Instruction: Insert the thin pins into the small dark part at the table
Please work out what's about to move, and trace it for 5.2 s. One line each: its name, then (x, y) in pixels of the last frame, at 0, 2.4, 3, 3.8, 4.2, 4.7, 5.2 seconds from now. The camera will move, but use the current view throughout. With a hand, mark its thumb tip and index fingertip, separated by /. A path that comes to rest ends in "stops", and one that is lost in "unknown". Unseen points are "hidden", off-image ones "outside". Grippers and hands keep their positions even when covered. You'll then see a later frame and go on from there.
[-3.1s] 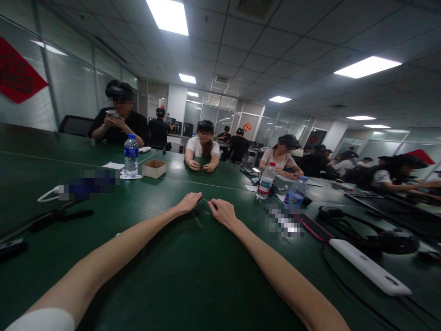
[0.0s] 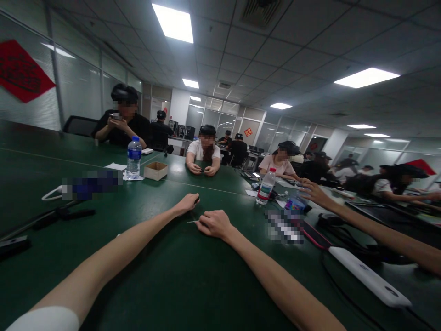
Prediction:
thin metal pin: (192, 222) (203, 206) stops
right hand: (199, 221)/(204, 221) (206, 208)/(210, 213) stops

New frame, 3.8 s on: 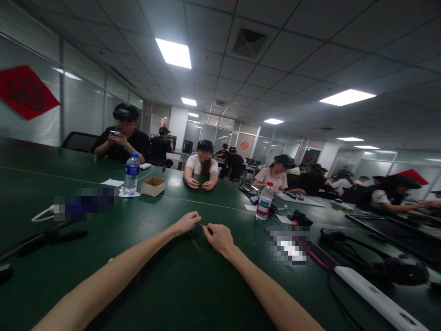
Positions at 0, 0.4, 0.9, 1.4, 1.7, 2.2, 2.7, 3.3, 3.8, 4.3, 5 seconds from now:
thin metal pin: (202, 225) (202, 225) (202, 225) (202, 225) (201, 225) (202, 226) (200, 226) (200, 224) (201, 225) (193, 232) (200, 225)

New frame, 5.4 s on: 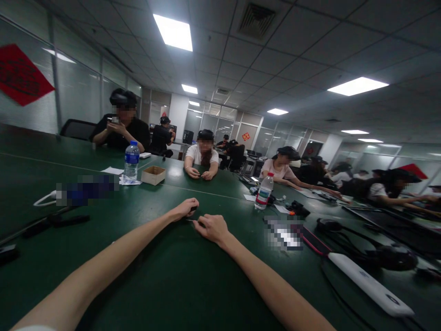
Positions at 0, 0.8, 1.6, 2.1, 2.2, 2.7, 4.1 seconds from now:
thin metal pin: (191, 221) (200, 212) stops
right hand: (198, 220)/(203, 223) (203, 213)/(206, 219) (203, 214)/(207, 219) (204, 213)/(207, 219) (203, 214)/(207, 219) (197, 218)/(201, 222) (203, 215)/(206, 220)

